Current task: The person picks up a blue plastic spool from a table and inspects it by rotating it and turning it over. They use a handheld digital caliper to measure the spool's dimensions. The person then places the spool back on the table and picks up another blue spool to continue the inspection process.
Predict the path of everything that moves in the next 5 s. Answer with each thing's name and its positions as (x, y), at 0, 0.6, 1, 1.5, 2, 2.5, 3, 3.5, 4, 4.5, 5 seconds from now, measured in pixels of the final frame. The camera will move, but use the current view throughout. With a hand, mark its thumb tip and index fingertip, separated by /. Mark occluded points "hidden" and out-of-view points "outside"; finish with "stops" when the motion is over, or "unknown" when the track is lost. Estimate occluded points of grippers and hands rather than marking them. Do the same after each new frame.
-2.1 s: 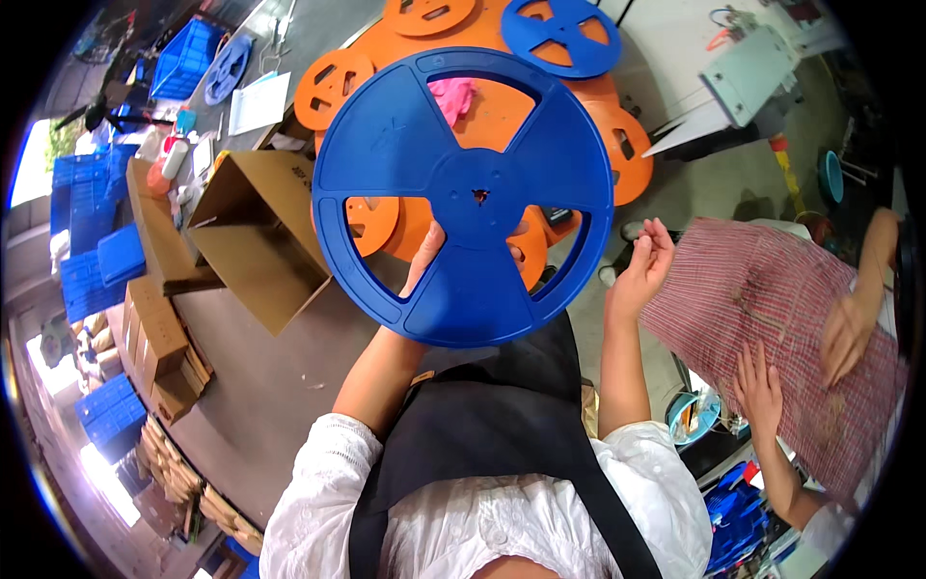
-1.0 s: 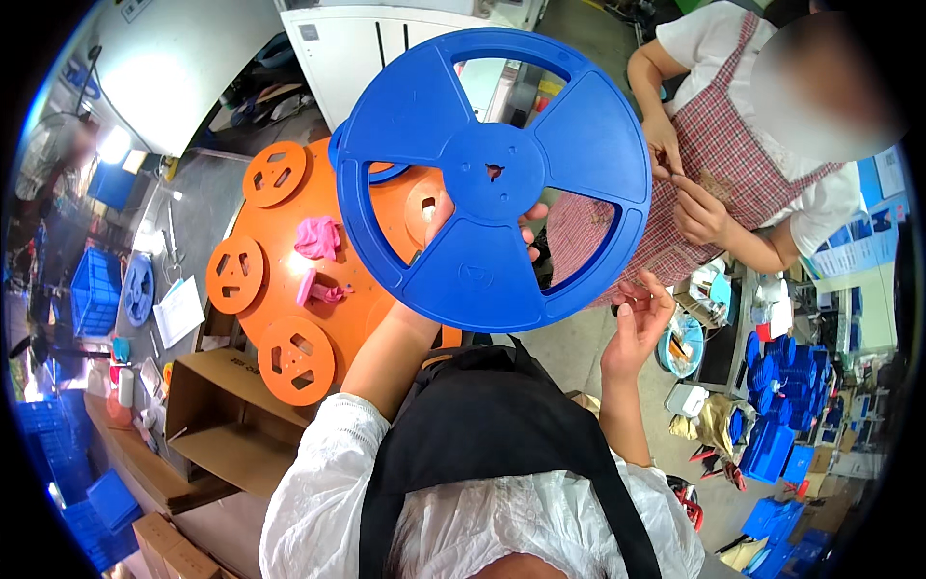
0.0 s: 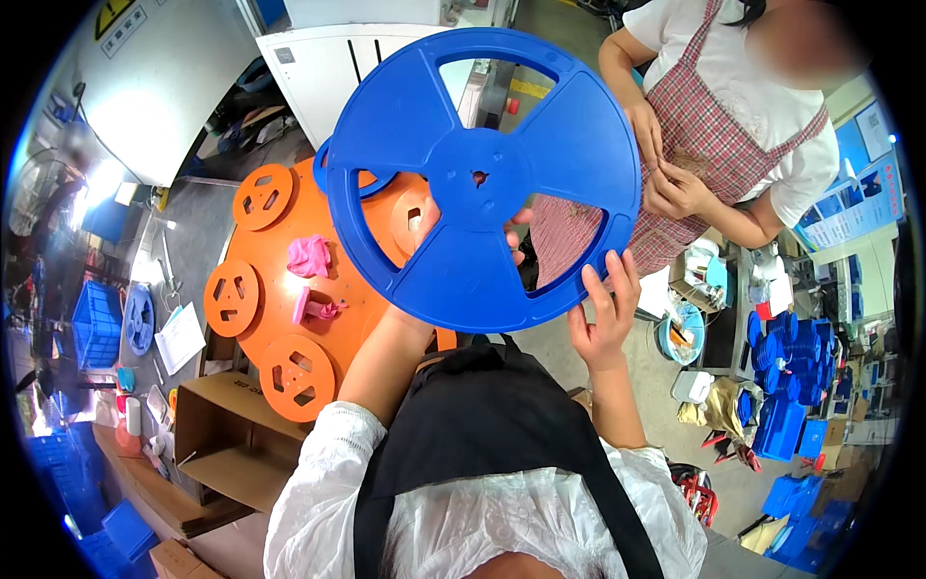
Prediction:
blue plastic spool: (480, 178) (480, 182) (486, 188) (491, 192) (500, 201) (457, 229) (454, 216) (474, 199) (480, 200) (488, 203) (463, 202)
left hand: (427, 189)/(507, 182) (428, 193)/(507, 184) (433, 201)/(508, 187) (442, 207)/(505, 195) (457, 218)/(512, 207) (296, 221)/(295, 201) (313, 244)/(321, 221) (323, 242)/(325, 216) (340, 249)/(339, 220) (352, 251)/(350, 221) (346, 250)/(345, 226)
right hand: (578, 296)/(586, 269) (572, 288)/(583, 260) (575, 291)/(583, 264) (564, 293)/(558, 272) (556, 295)/(547, 279) (575, 254)/(555, 231) (570, 239)/(549, 217) (599, 222)/(575, 202) (597, 214)/(574, 197) (599, 218)/(585, 206) (578, 203)/(553, 191)

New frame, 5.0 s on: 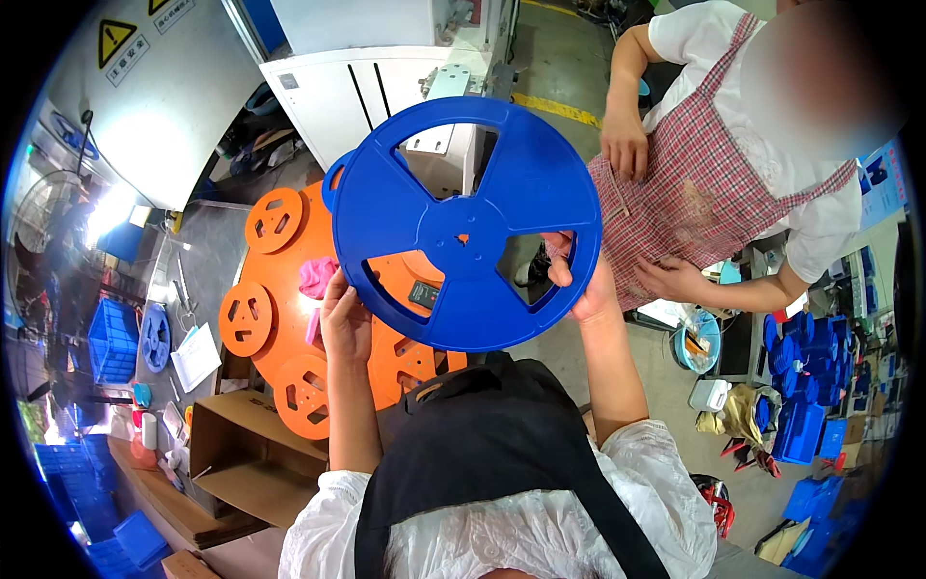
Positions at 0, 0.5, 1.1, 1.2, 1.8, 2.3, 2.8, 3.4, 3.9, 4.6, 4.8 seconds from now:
blue plastic spool: (464, 236) (450, 253) (428, 277) (428, 289) (434, 328) (443, 323) (426, 322) (428, 321) (427, 325) stops
left hand: (351, 286)/(350, 262) (327, 298)/(332, 297) (316, 321)/(311, 302) (314, 304)/(285, 290) (421, 255)/(396, 212) (437, 320)/(436, 285) (415, 279)/(406, 239) (409, 273)/(405, 239) (419, 315)/(422, 281) (406, 294)/(402, 263) (410, 313)/(411, 286)
right hand: (582, 232)/(556, 221) (557, 227)/(533, 222) (528, 227)/(503, 225) (523, 228)/(496, 228) (509, 250)/(484, 259) (514, 252)/(489, 260) (494, 248)/(474, 256) (497, 248)/(479, 256) (499, 251)/(482, 261) stops

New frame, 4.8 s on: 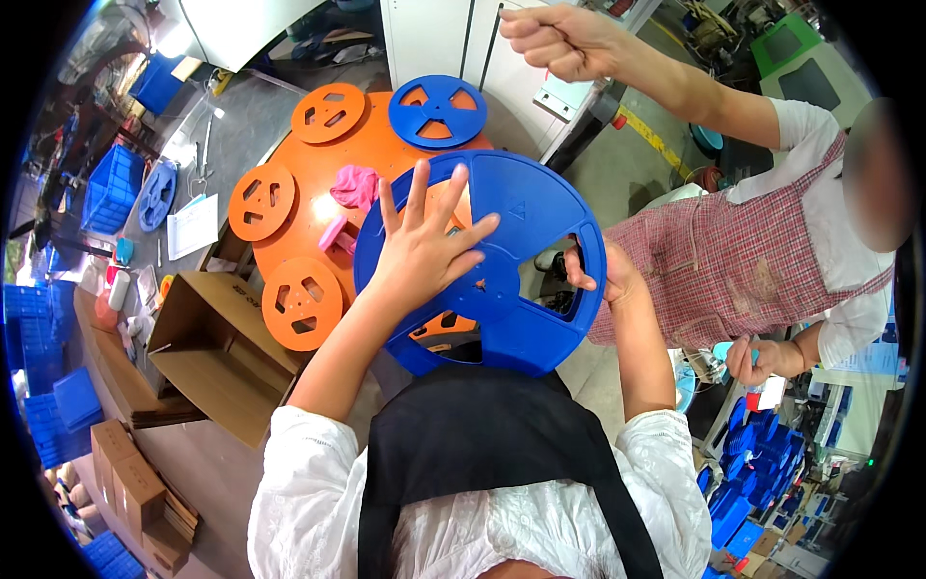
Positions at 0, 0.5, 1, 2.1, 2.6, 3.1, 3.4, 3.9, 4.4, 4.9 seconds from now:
blue plastic spool: (480, 276) (487, 272) (516, 218) (579, 261) (578, 270) (566, 272) (551, 273) (548, 276) stops
left hand: (480, 253)/(491, 226) (380, 241)/(380, 223) (390, 222)/(387, 210) (457, 245)/(459, 222) (454, 243)/(459, 218) (514, 169)/(515, 139) (538, 172)/(513, 147) (532, 194)/(505, 146) (522, 182)/(504, 150) (530, 276)/(530, 215)
right hand: (580, 232)/(559, 238) (596, 219)/(568, 226) (661, 261)/(635, 237) (679, 311)/(674, 295) (669, 309)/(666, 296) (660, 295)/(654, 283) (656, 285)/(645, 273) (647, 287)/(639, 271) (642, 288)/(634, 276) (642, 289)/(633, 277)

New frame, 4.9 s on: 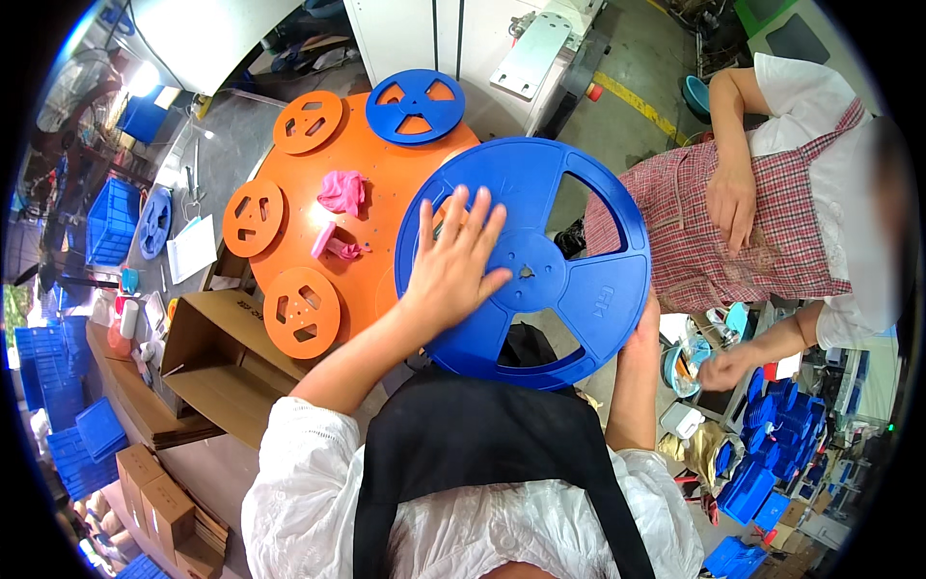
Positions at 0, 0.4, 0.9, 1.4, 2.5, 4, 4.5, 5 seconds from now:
blue plastic spool: (525, 269) (524, 267) (527, 246) (520, 221) (503, 239) (485, 242) stops
left hand: (506, 272)/(498, 209) (498, 264)/(496, 210) (403, 260)/(366, 218) (381, 256)/(369, 217) (378, 275)/(369, 242) (370, 284)/(354, 256) (409, 297)/(383, 255) (461, 298)/(444, 243)
right hand: (635, 272)/(625, 260) (631, 267)/(618, 260) (637, 257)/(620, 245) (633, 238)/(618, 225) (617, 248)/(607, 231) (611, 244)/(599, 228) (609, 252)/(603, 230) (629, 246)/(584, 219)

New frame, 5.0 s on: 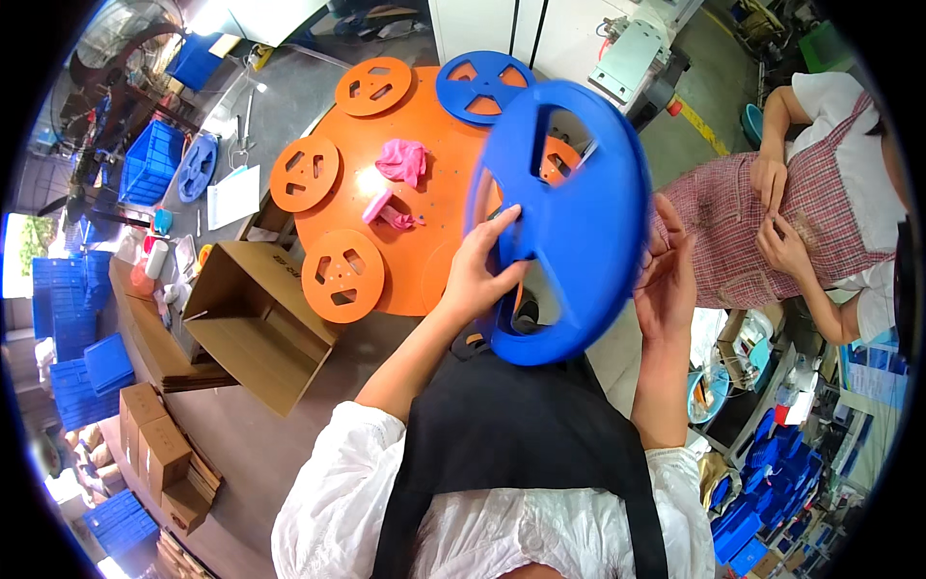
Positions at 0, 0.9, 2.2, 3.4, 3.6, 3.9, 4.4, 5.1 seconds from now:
blue plastic spool: (553, 220) (547, 217) (406, 269) (419, 257) stops
blue plastic spool: (485, 87) (485, 87) (485, 87) (447, 168) (459, 171) (475, 170) (507, 153) (487, 131)
left hand: (523, 266)/(516, 208) (509, 228)/(562, 223) (410, 289)/(393, 274) (329, 207)/(356, 185) (343, 212)/(368, 191) (361, 208)/(380, 188) (365, 178)/(390, 162) (358, 159)/(378, 147)
right hand: (693, 236)/(655, 204) (666, 275)/(664, 251) (518, 237)/(519, 231) (544, 143)/(526, 142) (562, 143)/(542, 141) (578, 139)/(559, 134) (603, 142)/(586, 134) (582, 111)/(561, 104)

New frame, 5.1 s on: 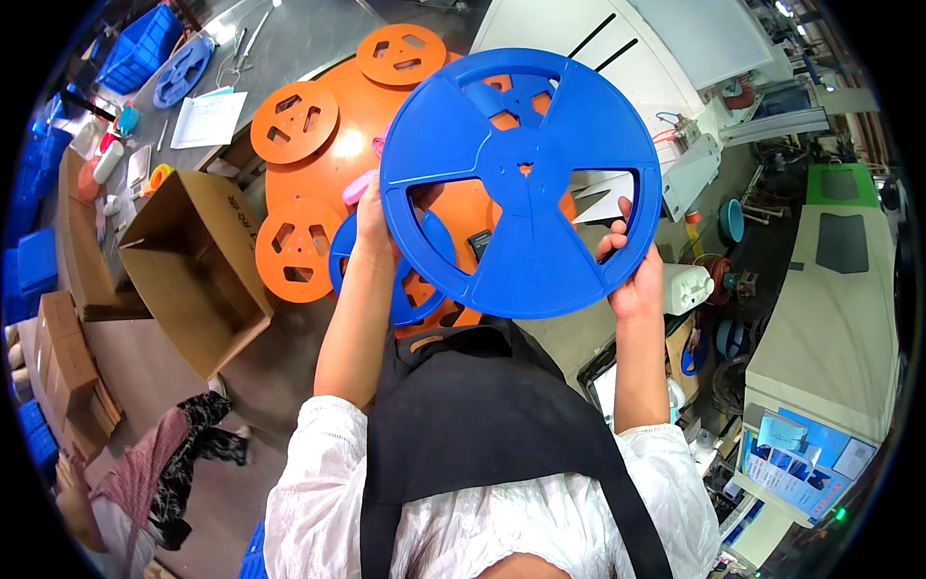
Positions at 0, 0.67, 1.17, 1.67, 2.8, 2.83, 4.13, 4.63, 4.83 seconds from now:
blue plastic spool: (524, 172) (512, 184) (522, 203) (522, 212) (539, 220) (539, 219) (450, 239) (506, 256) (504, 251)
left hand: (389, 159)/(416, 153) (365, 192)/(396, 177) (379, 218)/(408, 201) (382, 226)/(409, 210) (392, 224)/(423, 213) (389, 224)/(421, 212) (419, 269)/(479, 247) (461, 266)/(531, 269) (462, 258)/(528, 261)
right hand: (640, 220)/(624, 201) (634, 223)/(616, 203) (643, 241)/(626, 218) (641, 248)/(625, 227) (644, 254)/(628, 234) (643, 253)/(628, 233) (493, 348)/(489, 299) (664, 285)/(645, 250) (658, 284)/(640, 247)

